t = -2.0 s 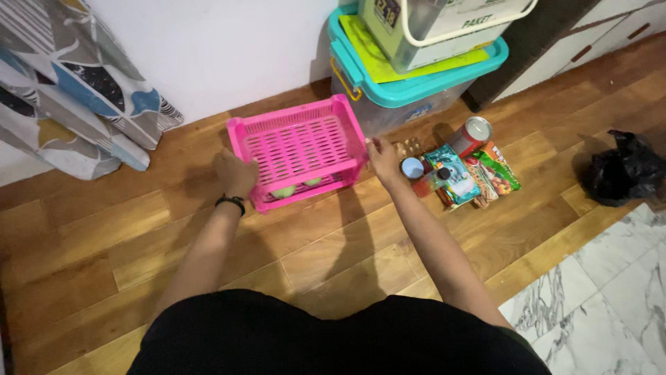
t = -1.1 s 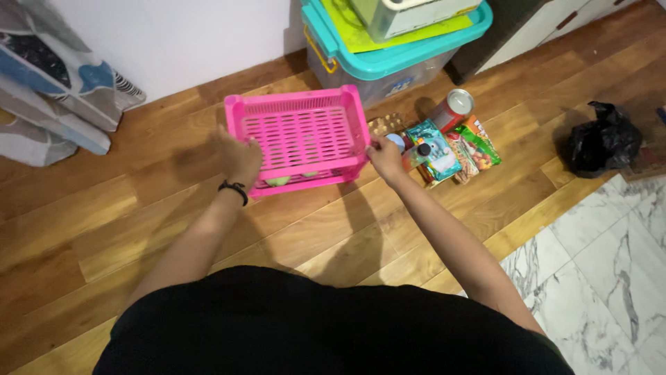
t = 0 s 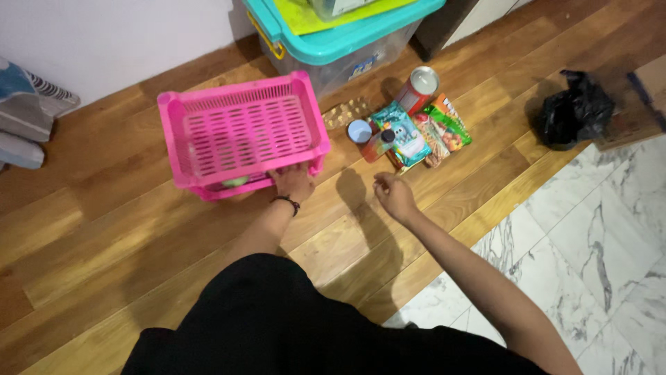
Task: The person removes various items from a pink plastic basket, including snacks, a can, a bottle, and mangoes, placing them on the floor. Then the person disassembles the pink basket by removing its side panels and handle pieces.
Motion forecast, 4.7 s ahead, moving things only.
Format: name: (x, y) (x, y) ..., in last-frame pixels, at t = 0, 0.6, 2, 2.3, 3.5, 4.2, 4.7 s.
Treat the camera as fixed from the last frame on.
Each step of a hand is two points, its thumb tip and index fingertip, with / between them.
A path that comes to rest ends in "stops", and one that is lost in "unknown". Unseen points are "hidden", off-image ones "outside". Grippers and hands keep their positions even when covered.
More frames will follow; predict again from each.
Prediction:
small metal nail clipper: hidden hidden (409, 190) (423, 192) (425, 174) (422, 173) (420, 172)
left hand: (310, 181)/(303, 150) (311, 177)/(307, 165) (413, 195)/(410, 190) (426, 197)/(422, 193) (382, 191)/(378, 188) (334, 200)/(331, 196) (238, 169)/(232, 173)
right hand: (376, 184)/(377, 177) (378, 194)/(378, 185) (415, 190)/(412, 190) (429, 192)/(427, 193) (438, 173)/(436, 165) (427, 167)/(422, 164) (355, 153)/(351, 156)

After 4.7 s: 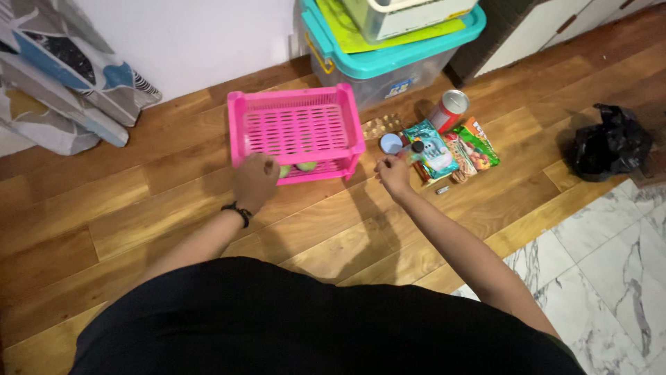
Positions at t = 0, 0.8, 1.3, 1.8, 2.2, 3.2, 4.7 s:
green mango: (306, 165) (306, 165) (309, 162) (311, 160) (311, 172) (461, 205) (478, 200)
left hand: (276, 163)/(271, 166) (248, 135)/(228, 115) (238, 132)/(219, 113) (238, 131)/(218, 111) (247, 138)/(226, 122) (402, 195)/(397, 161) (464, 210)/(480, 197)
right hand: (381, 162)/(377, 166) (337, 166)/(344, 166) (292, 168)/(309, 150) (297, 158)/(313, 154) (310, 176)/(321, 167) (468, 209)/(472, 212) (488, 210)/(499, 206)

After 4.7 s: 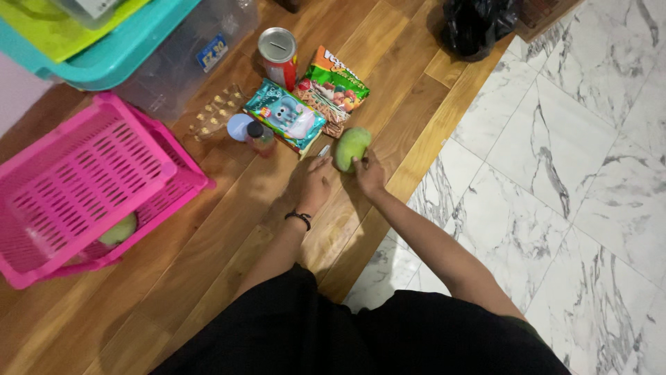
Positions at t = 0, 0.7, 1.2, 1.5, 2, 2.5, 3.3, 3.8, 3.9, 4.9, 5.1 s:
green mango: (352, 148) (334, 155) stops
green mango: (119, 229) (119, 229) (119, 228) (119, 227) (119, 226) (248, 204) (371, 165) (368, 162) (372, 162) (366, 169) (366, 169)
left hand: (323, 177)/(331, 156) (175, 226)/(175, 220) (92, 236)/(81, 230) (106, 230)/(74, 233) (121, 229)/(77, 239) (246, 232)/(214, 211) (277, 213)/(270, 192) (276, 201)/(267, 184) (272, 198)/(263, 181) (19, 222)/outside outside
right hand: (355, 160)/(366, 149) (262, 174)/(266, 164) (192, 215)/(196, 207) (215, 222)/(219, 213) (222, 215)/(225, 206) (246, 200)/(257, 191) (362, 162)/(375, 154) (367, 157)/(376, 157) (371, 155)/(382, 161) (173, 174)/(190, 166) (137, 161)/(149, 150)

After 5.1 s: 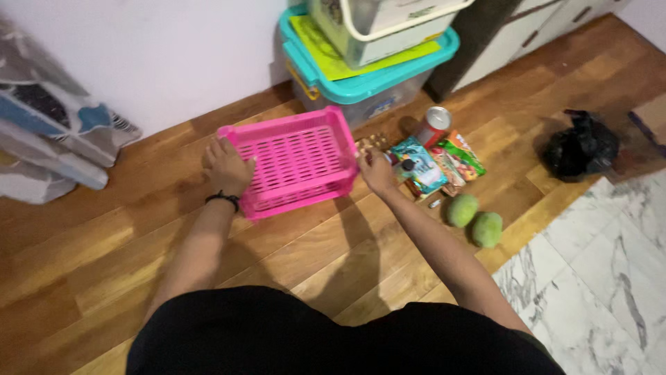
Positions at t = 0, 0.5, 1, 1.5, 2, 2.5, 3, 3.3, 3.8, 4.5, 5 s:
pink two-tier plastic basket: (291, 161) (296, 163) (424, 220) (507, 271) (525, 301) (571, 325) outside outside (605, 357) (623, 340) (592, 336)
left hand: (252, 159)/(221, 138) (236, 142)/(228, 147) (385, 154)/(383, 158) (501, 211)/(496, 209) (505, 270)/(496, 274) (553, 337)/(560, 320) outside outside outside outside outside
right hand: (359, 154)/(364, 150) (360, 173)/(362, 173) (489, 229)/(493, 245) (564, 325)/(568, 340) (592, 367)/outside outside outside outside outside outside outside

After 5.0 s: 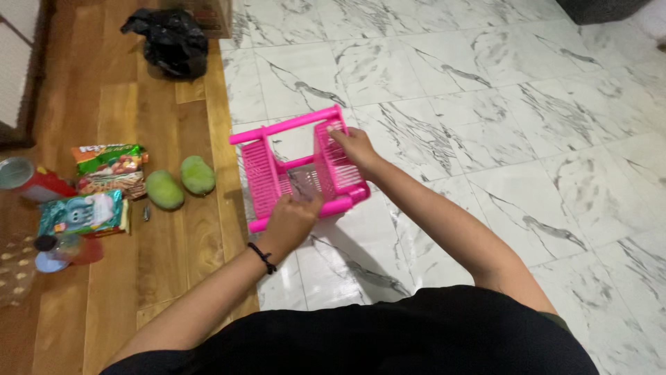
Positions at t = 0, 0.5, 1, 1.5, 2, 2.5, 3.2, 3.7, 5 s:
pink two-tier plastic basket: (299, 170) (289, 174) (257, 193) (252, 197) (249, 200) (250, 194) (264, 201) (265, 203) (251, 202)
left hand: (309, 209)/(316, 199) (312, 231)/(298, 209) (293, 170)/(284, 149) (300, 191)/(288, 175) (299, 193)/(287, 173) (296, 202)/(274, 190) (313, 242)/(299, 231) (316, 253)/(300, 240) (286, 161)/(273, 147)
right hand: (332, 130)/(330, 140) (334, 139)/(329, 148) (303, 175)/(294, 173) (296, 161)/(290, 174) (296, 164)/(292, 176) (297, 168)/(290, 181) (304, 180)/(300, 195) (293, 171)/(296, 180) (299, 188)/(286, 178)

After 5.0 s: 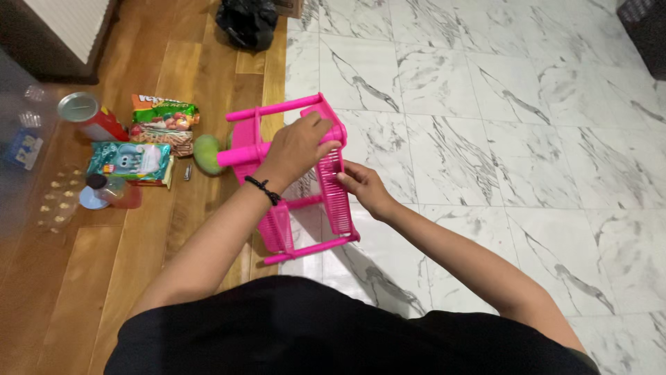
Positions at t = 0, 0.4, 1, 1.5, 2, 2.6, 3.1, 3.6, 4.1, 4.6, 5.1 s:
pink two-tier plastic basket: (293, 179) (283, 159) (294, 154) (290, 157) (290, 158) (293, 161) (301, 189) (313, 207) (300, 169) (300, 166) (300, 176)
left hand: (337, 147)/(327, 131) (334, 162)/(326, 145) (345, 183)/(343, 163) (343, 188)/(344, 162) (342, 190)/(335, 157) (313, 166)/(301, 148) (328, 138)/(319, 121) (345, 156)/(335, 147) (345, 166)/(342, 146) (346, 189)/(344, 168) (340, 215)/(339, 189)
right hand: (340, 176)/(329, 164) (339, 187)/(331, 172) (352, 157)/(341, 168) (351, 163)/(341, 172) (348, 161)/(341, 176) (354, 144)/(358, 142) (345, 177)/(339, 169) (358, 156)/(349, 160) (355, 150)/(343, 162) (353, 164)/(344, 172) (349, 180)/(344, 186)

